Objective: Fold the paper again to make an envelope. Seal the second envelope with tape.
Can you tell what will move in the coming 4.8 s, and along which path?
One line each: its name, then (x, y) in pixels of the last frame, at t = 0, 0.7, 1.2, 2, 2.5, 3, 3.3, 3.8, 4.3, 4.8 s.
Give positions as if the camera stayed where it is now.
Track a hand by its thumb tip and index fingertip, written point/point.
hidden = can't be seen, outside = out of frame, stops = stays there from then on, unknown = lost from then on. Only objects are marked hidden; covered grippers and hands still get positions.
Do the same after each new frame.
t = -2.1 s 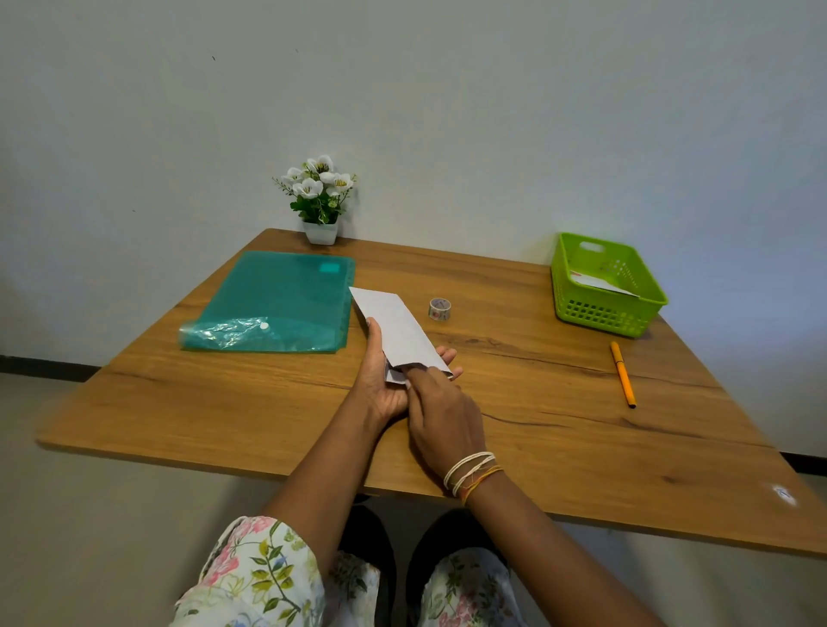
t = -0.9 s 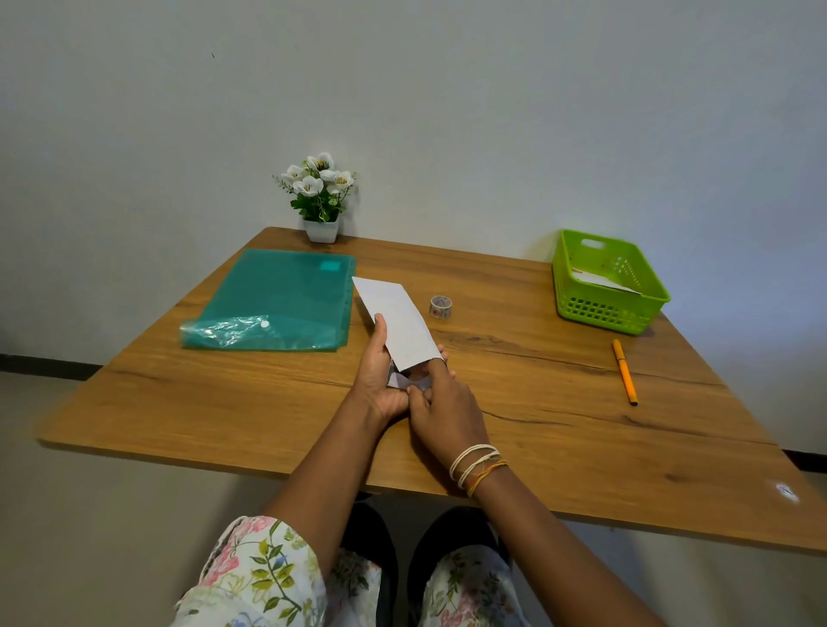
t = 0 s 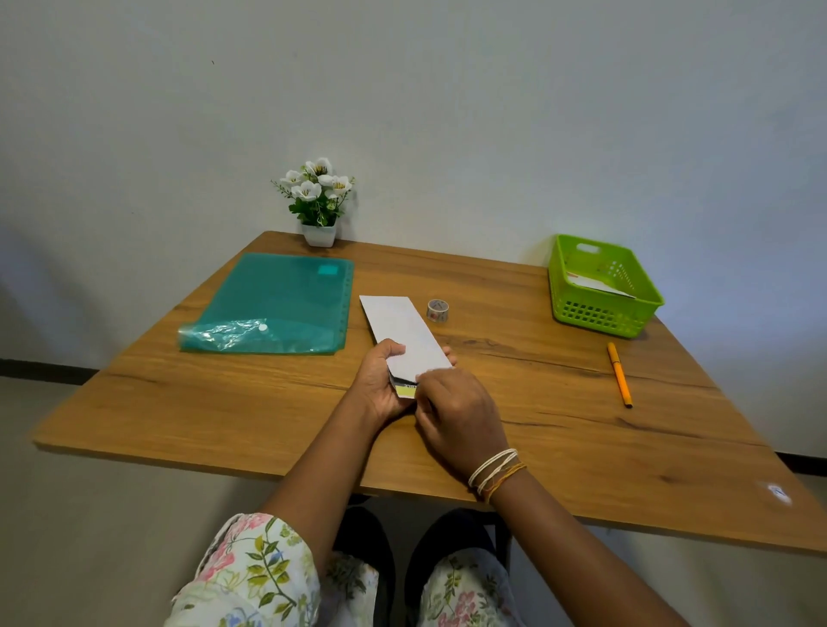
white paper envelope: (406, 339) (409, 332) (408, 336) (408, 340) (397, 319) (419, 309) (440, 348) (457, 358) stops
left hand: (415, 351)/(435, 355) (408, 378)/(413, 363) (414, 401)/(418, 369) (417, 411)/(412, 372) (408, 377)/(400, 328) (359, 343)/(365, 338) (377, 356)/(382, 349) (387, 340)/(374, 327) (386, 331)/(371, 325) (390, 332)/(382, 331)
right hand: (421, 398)/(421, 397) (422, 382)/(416, 376) (424, 395)/(419, 377) (438, 377)/(450, 384) (408, 349)/(415, 350) (457, 320)/(462, 326) (525, 339)/(539, 333) (527, 362)/(528, 355) (527, 357)/(528, 354) (441, 310)/(444, 306)

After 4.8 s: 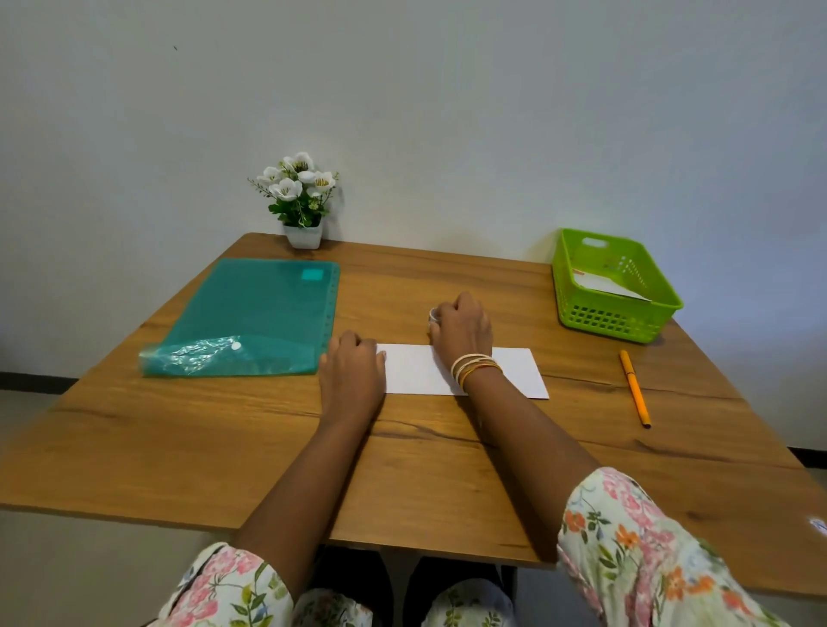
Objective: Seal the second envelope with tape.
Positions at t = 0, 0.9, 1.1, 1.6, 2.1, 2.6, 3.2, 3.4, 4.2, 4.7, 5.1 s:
small patterned tape roll: (435, 317) (403, 347) (406, 345) (407, 350) (403, 338) (414, 328) stops
stamp-like piece of tape: hidden hidden hidden hidden (442, 351) (455, 347) (478, 347) (489, 353) (528, 352) stops
left hand: (378, 348)/(370, 347) (401, 354)/(402, 352) (401, 357)/(406, 346) (402, 360)/(404, 359) (407, 344)/(403, 340) (418, 332)/(418, 312) (462, 339)/(461, 339) (476, 343)/(477, 345) (499, 371)/(497, 352) (501, 374)/(522, 344) (505, 369)/(522, 353)
right hand: (435, 321)/(439, 315) (417, 351)/(421, 333) (415, 350)/(414, 338) (428, 350)/(426, 350) (450, 351)/(449, 350) (460, 351)/(463, 349) (493, 344)/(496, 348) (495, 354)/(494, 353) (533, 362)/(532, 367) (528, 364)/(527, 371) (534, 358)/(531, 370)

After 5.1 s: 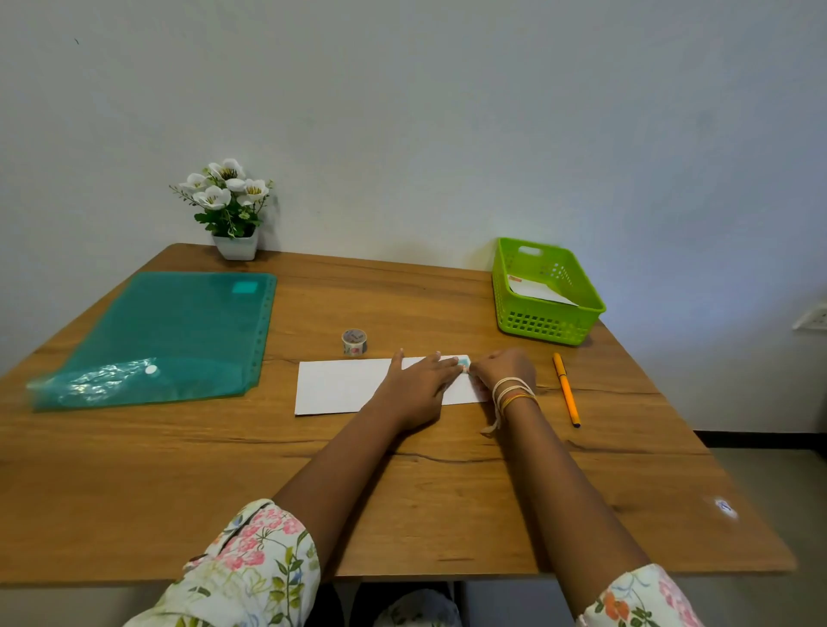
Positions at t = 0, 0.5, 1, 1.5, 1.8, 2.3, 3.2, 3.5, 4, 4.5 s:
white paper envelope: (385, 384) (385, 384) (385, 384) (379, 390) (376, 403) (418, 420) (456, 385) (489, 357) (487, 335) (552, 285)
stamp-like piece of tape: (463, 362) (458, 362) (453, 362) (453, 362) (453, 362) (435, 354) (419, 318) (467, 302) (456, 286) (529, 249)
left hand: (445, 378)/(462, 361) (446, 375)/(463, 359) (441, 378)/(453, 359) (440, 378)/(454, 359) (438, 382)/(443, 359) (440, 401)/(389, 365) (426, 343)/(419, 353) (475, 369)/(462, 408) (475, 373)/(473, 363) (529, 316)/(525, 302)
right hand: (474, 365)/(472, 377) (462, 374)/(456, 357) (462, 375)/(465, 350) (455, 383)/(457, 364) (456, 388)/(463, 374) (468, 384)/(459, 362) (486, 388)/(478, 372) (516, 353)/(510, 337) (503, 355)/(500, 337) (571, 298)/(574, 286)

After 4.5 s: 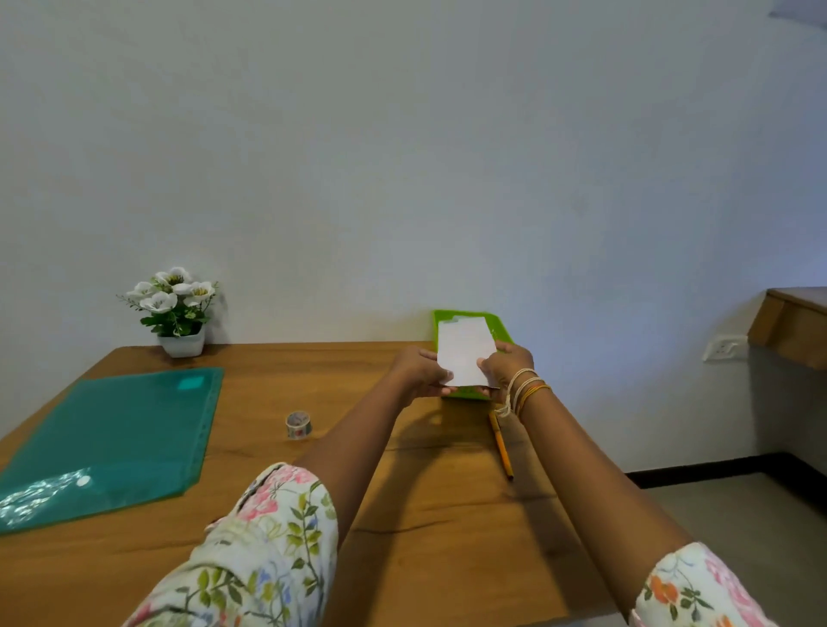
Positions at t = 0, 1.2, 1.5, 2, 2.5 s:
small patterned tape roll: (298, 425) (298, 425) (298, 425) (299, 422) (375, 383)
stamp-like piece of tape: (448, 321) (451, 346) stops
orange pen: (501, 446) (489, 434) (486, 431) (404, 417) (408, 385)
left hand: (451, 380)/(446, 367) (437, 402)/(451, 391) (378, 450)/(391, 440) (311, 429)/(287, 411) (382, 386)/(369, 369)
right hand: (484, 360)/(488, 348) (495, 411)/(508, 398) (485, 446)/(495, 442) (404, 426)/(408, 425) (409, 388)/(416, 391)

